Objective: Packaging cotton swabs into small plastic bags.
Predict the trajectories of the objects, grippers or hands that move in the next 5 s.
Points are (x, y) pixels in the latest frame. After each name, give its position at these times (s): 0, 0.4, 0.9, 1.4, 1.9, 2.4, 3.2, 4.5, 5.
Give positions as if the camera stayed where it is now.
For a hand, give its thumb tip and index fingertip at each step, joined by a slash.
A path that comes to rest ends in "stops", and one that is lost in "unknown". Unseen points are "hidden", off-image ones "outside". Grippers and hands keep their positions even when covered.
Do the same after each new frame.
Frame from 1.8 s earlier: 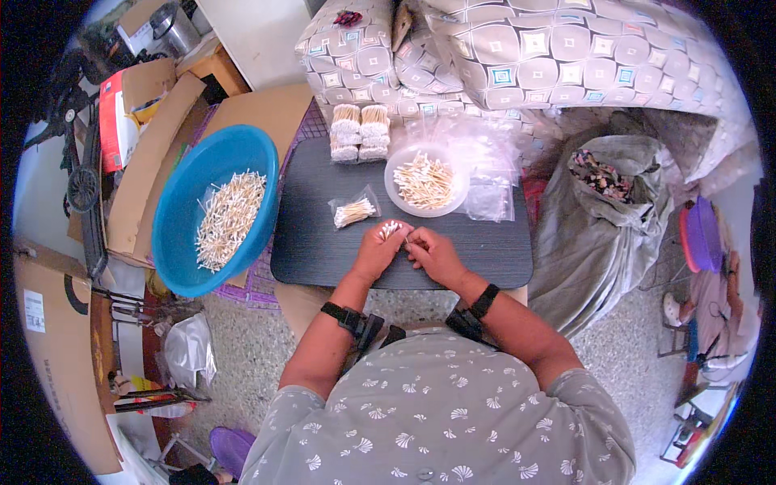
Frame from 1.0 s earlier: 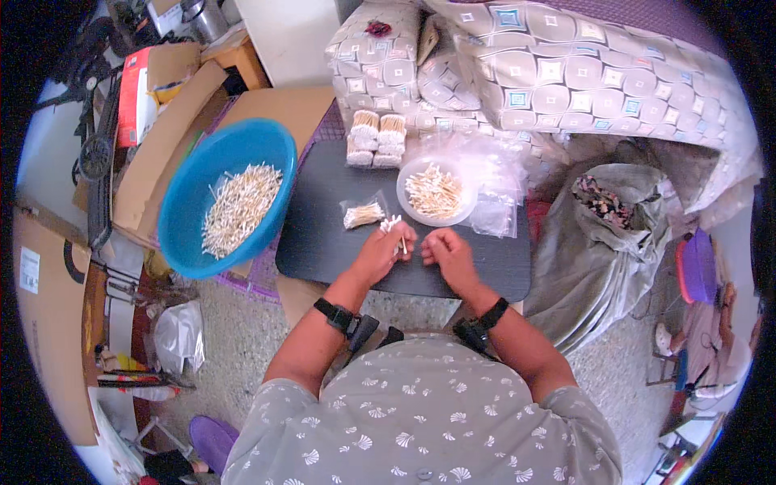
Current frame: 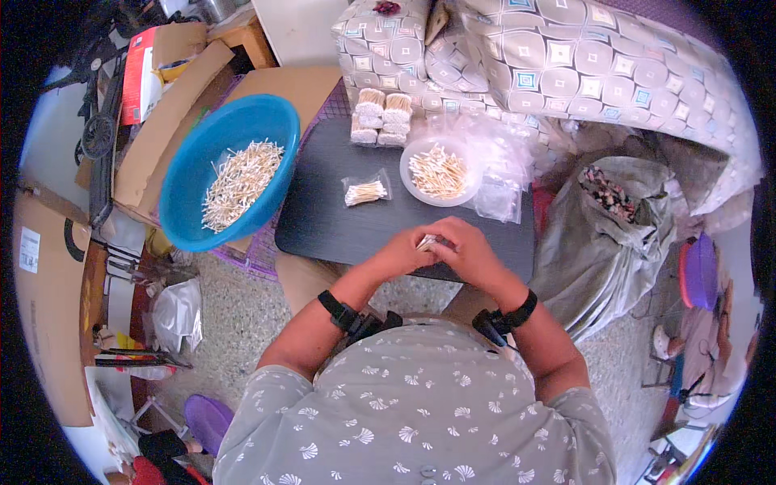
small clear plastic bag of cotton swabs: (366, 190) (366, 190) (366, 190) (366, 190) (366, 193) (366, 193) (376, 211) (378, 234) (378, 234)
left hand: (438, 258)/(443, 245) (435, 265)/(443, 246) (404, 213)/(421, 222) (399, 207)/(407, 210) (370, 174)/(383, 173) (381, 178)/(380, 176) (382, 202)/(380, 200) (386, 216)/(389, 212) (384, 217)/(385, 213)
right hand: (433, 249)/(425, 229) (429, 255)/(426, 241) (441, 231)/(440, 228) (432, 237)/(431, 234) (441, 240)/(440, 238) stops

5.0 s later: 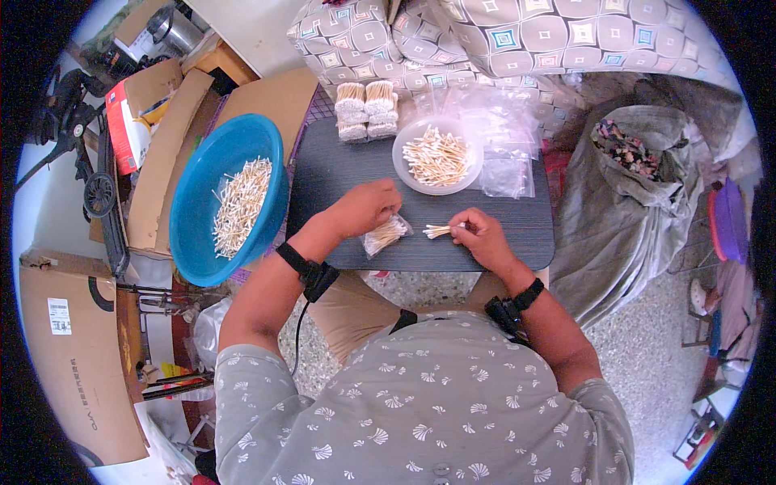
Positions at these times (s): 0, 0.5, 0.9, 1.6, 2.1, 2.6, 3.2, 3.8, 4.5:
small bunch of cotton swabs: (441, 229) (441, 229) (441, 229) (419, 220) (424, 218) (418, 220) (416, 215) (411, 222) (418, 224)
small clear plastic bag of cotton swabs: (384, 234) (385, 235) (385, 235) (386, 237) (385, 236) (383, 240) (383, 234) (390, 234) (405, 241)
left hand: (390, 213)/(391, 209) (391, 215)/(392, 210) (390, 216)/(392, 211) (393, 217)/(393, 212) (392, 218)/(393, 212) (395, 224)/(397, 217) (394, 219)/(395, 214) (395, 222)/(396, 215) (404, 226)/(407, 220)
right hand: (454, 230)/(453, 228) (454, 230)/(453, 227) (454, 229)/(454, 228) (434, 219)/(433, 218) stops

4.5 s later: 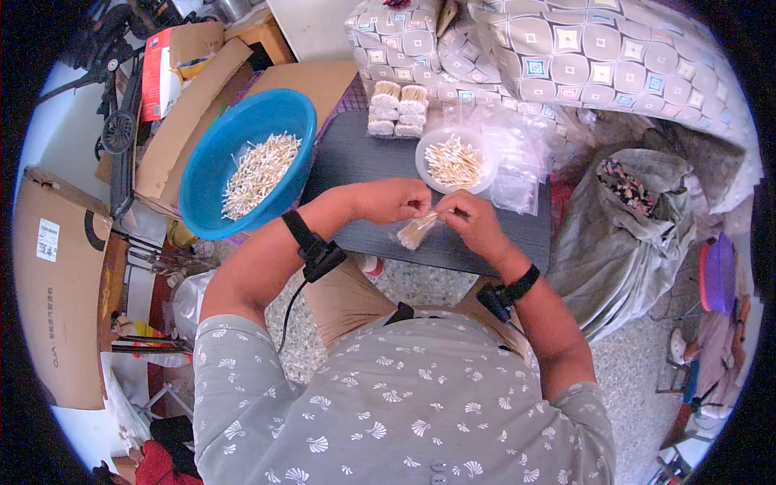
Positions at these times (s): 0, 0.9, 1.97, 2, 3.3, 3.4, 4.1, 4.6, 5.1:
small clear plastic bag of cotton swabs: (415, 232) (414, 232) (413, 233) (413, 232) (409, 231) (408, 230) (399, 225) (384, 204) (386, 198)
right hand: (444, 217)/(442, 212) (451, 210)/(451, 205) (435, 223)/(434, 206) (436, 223)/(435, 205) (432, 221)/(433, 214) (432, 221)/(432, 212) (425, 232)/(418, 214) (419, 222)/(415, 201) (429, 222)/(425, 213)

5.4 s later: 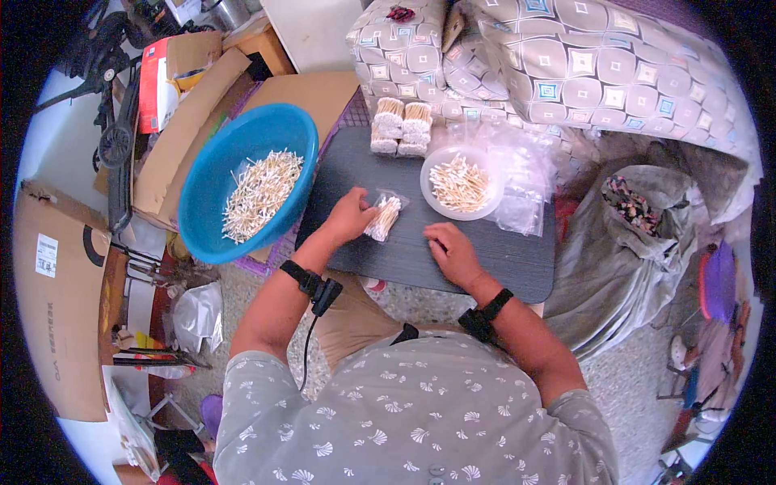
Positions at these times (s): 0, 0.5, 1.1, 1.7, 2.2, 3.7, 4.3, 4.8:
small clear plastic bag of cotton swabs: (384, 217) (390, 218) (402, 232) (390, 194) (385, 188) stops
single cotton swab: hidden hidden hidden hidden hidden (456, 207) (440, 231) (437, 235)
left hand: (376, 211)/(365, 195) (386, 207)/(383, 209) (399, 221)/(397, 218) (385, 181)/(385, 181) (412, 220)/(414, 210) (424, 220)/(423, 217) (431, 221)/(441, 221) (435, 232)/(441, 232)
right hand: (432, 244)/(428, 235) (433, 244)/(430, 235) (416, 260)/(417, 222) (424, 262)/(419, 241) (478, 227)/(474, 220) (455, 203)/(456, 199) (442, 242)/(442, 238) (438, 244)/(441, 240)

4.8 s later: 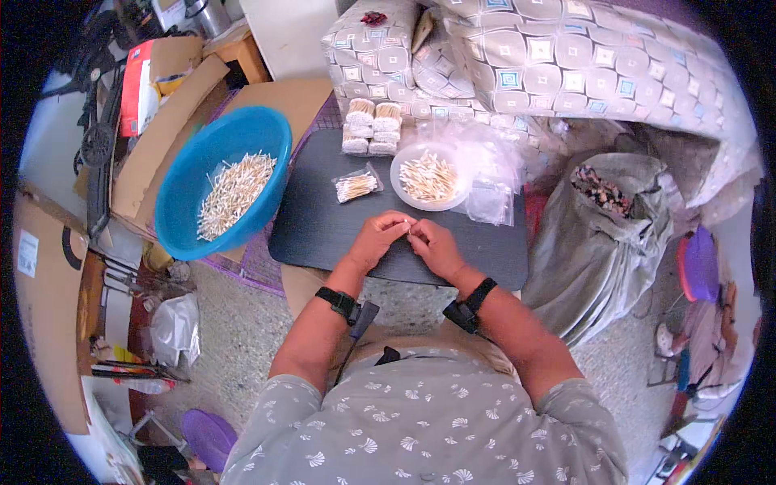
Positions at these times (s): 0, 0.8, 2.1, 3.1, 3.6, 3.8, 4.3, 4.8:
left hand: (406, 226)/(412, 226) (400, 222)/(406, 221) (405, 226)/(410, 223) (395, 211)/(399, 214) stops

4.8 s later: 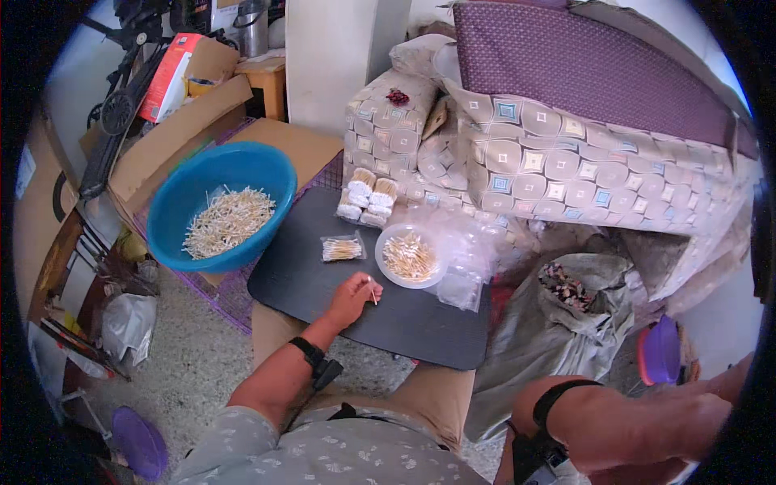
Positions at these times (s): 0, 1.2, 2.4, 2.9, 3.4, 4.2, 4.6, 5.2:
single cotton swab: (372, 292) (371, 290) (372, 296) (371, 293) (369, 292) (364, 286) stops
single cotton swab: hidden hidden hidden hidden hidden (422, 247) (409, 262) (376, 292)

